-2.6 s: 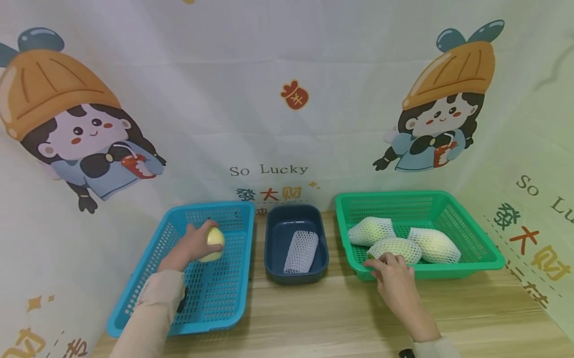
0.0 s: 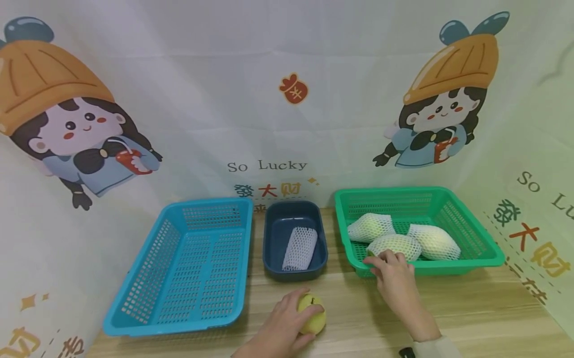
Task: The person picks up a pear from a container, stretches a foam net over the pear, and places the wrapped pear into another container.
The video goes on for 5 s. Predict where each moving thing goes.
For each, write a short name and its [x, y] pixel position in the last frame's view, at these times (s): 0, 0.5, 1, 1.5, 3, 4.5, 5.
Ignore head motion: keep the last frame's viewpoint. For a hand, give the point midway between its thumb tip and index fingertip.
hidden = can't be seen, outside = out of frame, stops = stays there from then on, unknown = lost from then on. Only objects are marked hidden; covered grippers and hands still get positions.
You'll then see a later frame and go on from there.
left hand: [311, 311] [310, 309] [295, 283] [251, 278] [240, 290] stops
right hand: [356, 260] [355, 259] [355, 259] [355, 260] [307, 239] [284, 254] [291, 249]

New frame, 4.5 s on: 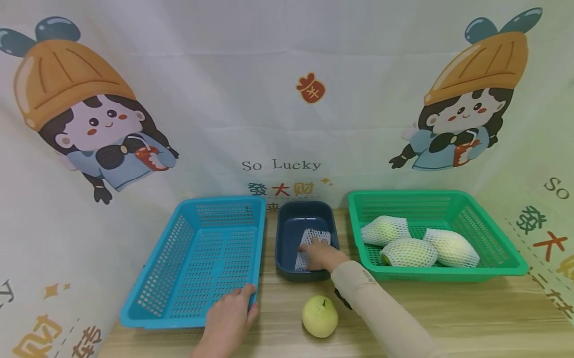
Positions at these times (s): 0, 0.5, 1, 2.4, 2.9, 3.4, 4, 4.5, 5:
white foam net sleeve: [313, 250] [315, 250] [318, 249] [341, 273] [346, 295] [336, 300] [324, 305] [321, 310] [320, 311]
right hand: [295, 254] [302, 249] [307, 238] [335, 250] [337, 270] [327, 275] [318, 275] [314, 279] [312, 281]

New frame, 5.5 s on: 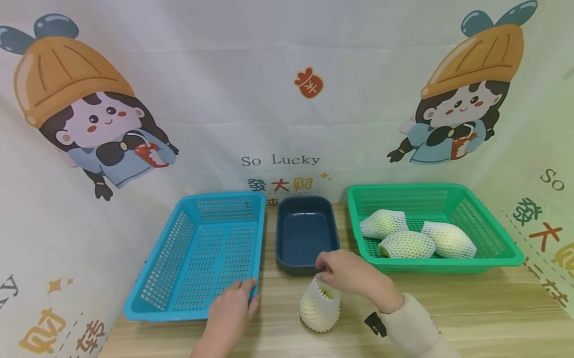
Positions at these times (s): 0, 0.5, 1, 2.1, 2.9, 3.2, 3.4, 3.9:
white foam net sleeve: [320, 303] [319, 303] [315, 304] [315, 305] [310, 314] stops
right hand: [307, 266] [317, 285] [309, 295] [316, 297] [314, 299] [312, 299] stops

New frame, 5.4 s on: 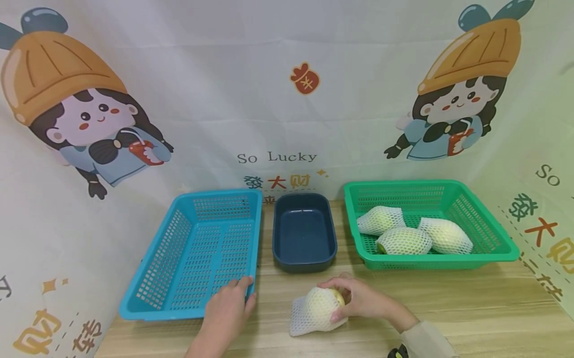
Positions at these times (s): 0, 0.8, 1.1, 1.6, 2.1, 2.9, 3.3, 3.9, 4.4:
white foam net sleeve: [317, 311] [323, 305] [326, 304] [328, 304] stops
left hand: [251, 280] [256, 278] [276, 290] [292, 299] [294, 301] stops
right hand: [316, 294] [328, 288] [332, 288] [334, 289] [335, 289] [343, 292] [352, 291] [353, 282] [336, 283]

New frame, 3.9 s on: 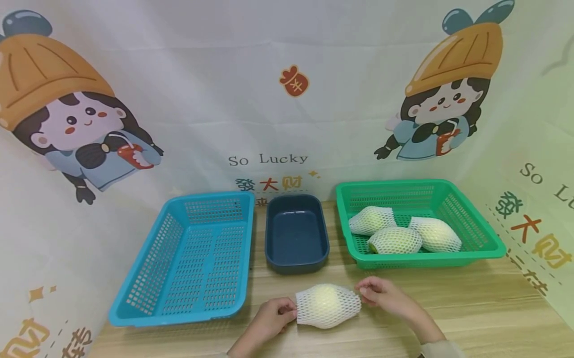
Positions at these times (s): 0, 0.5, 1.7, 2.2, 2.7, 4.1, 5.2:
yellow pear: [325, 303] [323, 302] [324, 312] [323, 313] [320, 313] [316, 320] [340, 274]
white foam net sleeve: [326, 305] [324, 304] [326, 314] [325, 315] [323, 315] [317, 321] [339, 275]
left hand: [291, 305] [289, 305] [290, 306] [288, 307] [286, 308] [289, 308] [281, 291]
right hand: [345, 282] [329, 284] [337, 287] [337, 285] [338, 286] [301, 311] [324, 266]

